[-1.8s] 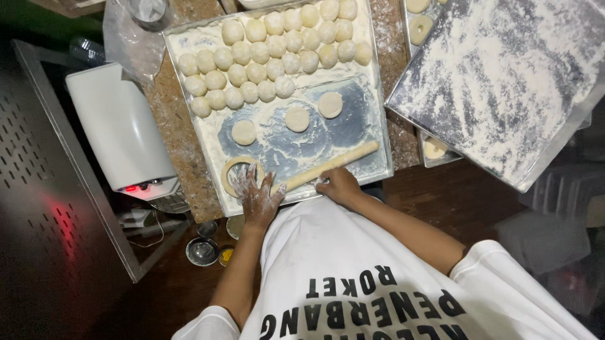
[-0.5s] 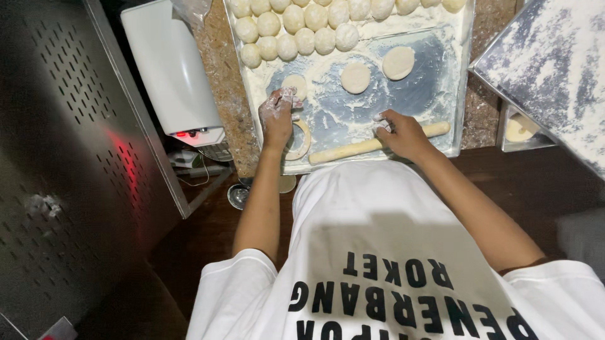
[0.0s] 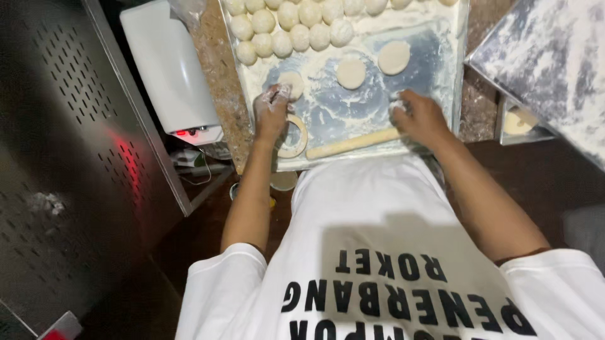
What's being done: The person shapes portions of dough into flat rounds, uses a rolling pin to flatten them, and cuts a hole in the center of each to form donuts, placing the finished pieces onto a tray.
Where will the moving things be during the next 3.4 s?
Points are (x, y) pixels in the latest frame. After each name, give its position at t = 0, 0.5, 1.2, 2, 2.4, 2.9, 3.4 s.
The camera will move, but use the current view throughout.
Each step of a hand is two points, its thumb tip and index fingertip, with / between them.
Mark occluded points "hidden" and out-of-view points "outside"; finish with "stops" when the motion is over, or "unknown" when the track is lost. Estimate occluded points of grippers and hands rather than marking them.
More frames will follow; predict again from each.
raw donut: (393, 58) (393, 58) (393, 58) (393, 58) (393, 67) (387, 79) (403, 87)
raw donut: (351, 73) (351, 73) (351, 73) (351, 73) (351, 73) (348, 80) (337, 97)
small metal hole cutter: (285, 92) (345, 88) (347, 87) (387, 77) (370, 117) (358, 126) (358, 126)
left hand: (287, 96)/(290, 96) (346, 82)/(349, 81) (352, 85)/(356, 84) (398, 66)/(399, 68) (371, 112)/(376, 103) (345, 89)/(337, 69) (336, 98)/(328, 74)
right hand: (389, 124)/(393, 111) (415, 132)/(426, 116) (411, 131)/(425, 114) (413, 132)/(423, 113) (390, 71)/(406, 55) (399, 81)/(392, 69) (407, 84)/(401, 70)

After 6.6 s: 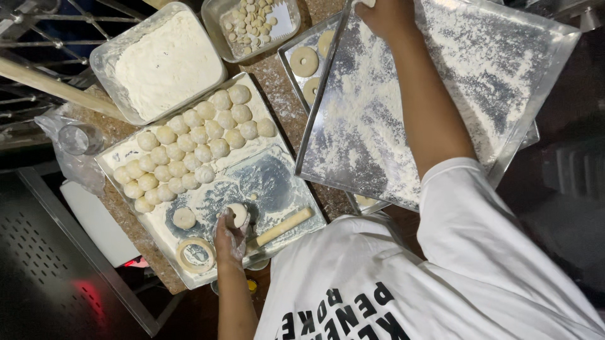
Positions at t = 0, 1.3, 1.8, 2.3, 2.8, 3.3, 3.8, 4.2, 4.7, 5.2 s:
raw donut: (236, 215) (398, 11) (391, 9) hidden hidden hidden (403, 7) stops
raw donut: (184, 218) (184, 218) (184, 218) (184, 218) (189, 223) (189, 225) (187, 232) (197, 231) (256, 176) (432, 37)
tiny dough cutout: (253, 196) (253, 196) (253, 196) (253, 196) (247, 198) (212, 212) (198, 197) (233, 41) hidden hidden
tiny dough cutout: hidden (220, 213) (220, 213) (220, 213) (220, 213) (220, 213) (205, 193) (238, 39) hidden hidden
left hand: (223, 215)/(230, 212) (251, 198)/(243, 202) (248, 202)/(237, 206) (189, 228)/(170, 223) (195, 223)/(190, 220) (184, 225)/(182, 217) (187, 233)/(183, 226) (191, 231)/(190, 221) (230, 192)/(229, 171) (241, 192)/(237, 175)

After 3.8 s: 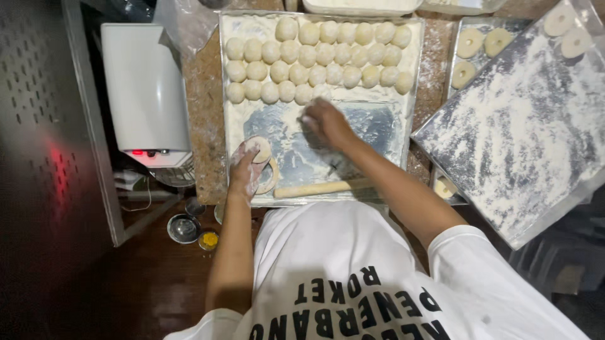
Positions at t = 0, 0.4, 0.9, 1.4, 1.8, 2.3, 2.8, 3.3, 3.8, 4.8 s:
raw donut: (258, 150) (272, 153) (405, 121) (550, 89) (563, 72) (576, 72) stops
dough ball: (309, 33) (309, 33) (309, 33) (309, 33) (309, 33) (309, 33) (283, 45) (292, 10) (335, 2) (329, 119)
dough ball: (329, 31) (329, 31) (329, 31) (329, 31) (329, 31) (329, 31) (306, 45) (343, 26) (378, 8) (361, 104)
tiny dough cutout: (306, 118) outside hidden hidden hidden hidden hidden hidden hidden hidden
tiny dough cutout: (304, 119) outside hidden hidden hidden hidden hidden hidden hidden hidden
left hand: (257, 151)/(253, 143) (269, 149)/(263, 141) (392, 122)/(386, 104) (389, 128)/(381, 113) (396, 121)/(383, 108) (357, 118)/(345, 108) (291, 45)/(267, 31) (302, 12)/outside (345, 1)/outside (332, 131)/(338, 114)
right hand: (309, 125)/(306, 117) outside (428, 105)/(402, 98) (572, 86)/(565, 80) (555, 79)/(574, 62) (556, 76)/(583, 62) (320, 58)/(319, 45) (295, 60)/(304, 45) (371, 12)/(380, 3) (353, 117)/(360, 104)

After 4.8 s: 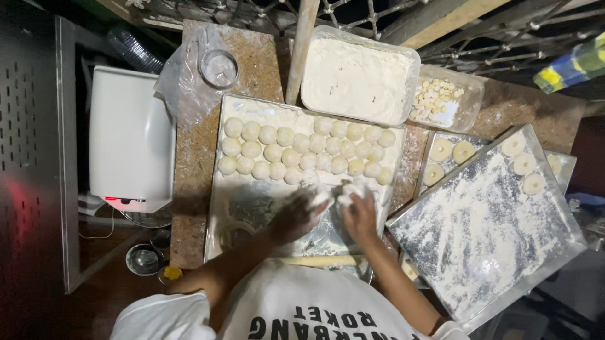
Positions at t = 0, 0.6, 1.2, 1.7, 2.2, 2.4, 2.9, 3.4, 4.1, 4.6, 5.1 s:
dough ball: (320, 199) (304, 219) (304, 219) (304, 219) (304, 219) (305, 220) (301, 226) (301, 226) (301, 226) (306, 216) (306, 222)
dough ball: (351, 193) (331, 213) (330, 215) (330, 215) (340, 213) (342, 216) (341, 219) (337, 216) (334, 222) stops
dough ball: hidden (308, 125) (355, 102) (358, 97) (296, 183) (275, 215) (265, 219) (268, 216) (257, 219) (264, 219) (264, 219)
left hand: (321, 213)/(329, 200) (334, 134)/(317, 121) (368, 106)/(362, 100) (358, 109)/(365, 91) (311, 196)/(312, 180) (286, 226)/(292, 206) (257, 234)/(260, 201) (271, 230)/(272, 199) (266, 228)/(275, 204) (306, 227)/(316, 207) (306, 232)/(317, 209)
right hand: (342, 203)/(350, 192) (342, 215)/(357, 200) (334, 217)/(349, 202) (331, 215)/(347, 204) (328, 218)/(341, 205) (308, 237)/(320, 217) (337, 231)/(341, 207) (334, 227)/(336, 208) (335, 235)/(336, 215) stops

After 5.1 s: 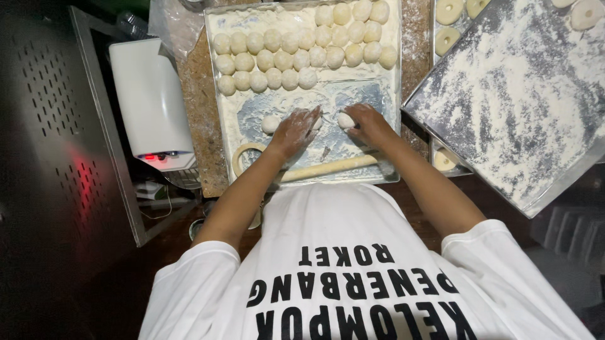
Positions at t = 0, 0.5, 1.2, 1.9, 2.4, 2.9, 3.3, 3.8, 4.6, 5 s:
wooden rolling pin: (333, 167) (333, 167) (333, 167) (333, 167) (333, 167) (333, 167) (326, 165) (319, 127) (320, 111) (314, 91)
left hand: (317, 132)/(322, 106) (317, 135)/(320, 106) (282, 133)/(281, 103) (313, 137)/(314, 107) (315, 137)/(319, 105) (280, 134)/(283, 107) (285, 144)/(273, 114) (284, 121)/(275, 123) (292, 118)/(280, 91) (303, 87)/(278, 63)
right hand: (350, 132)/(344, 111) (352, 130)/(345, 111) (355, 131)/(351, 112) (356, 131)/(350, 113) (355, 131)/(350, 111) (363, 169)/(361, 141) (368, 165)/(368, 151) (351, 114)/(362, 120) (353, 111)/(362, 87) (345, 86)/(360, 62)

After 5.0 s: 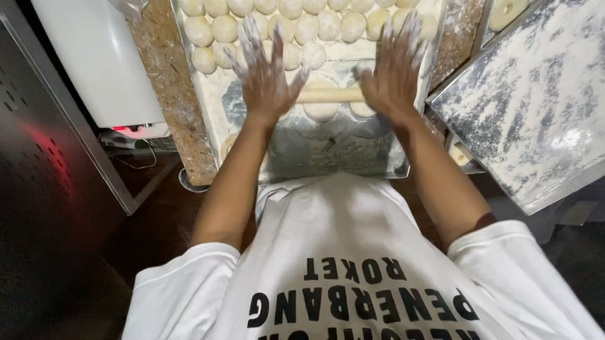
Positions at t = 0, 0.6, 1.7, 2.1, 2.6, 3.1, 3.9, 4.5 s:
wooden rolling pin: (327, 95) (335, 64) (327, 179) (332, 216) (332, 216) (332, 216) (336, 207) (336, 131)
dough ball: (278, 90) (278, 90) (278, 90) (284, 95) (279, 96) (275, 114) (275, 114) hidden
right hand: (364, 68)/(388, 31) (367, 53)/(398, 21) (362, 152)/(381, 121) (328, 104)/(318, 85) (335, 108)/(335, 92) (377, 104)/(383, 91) (371, 159)/(374, 137) (361, 85)/(393, 45)

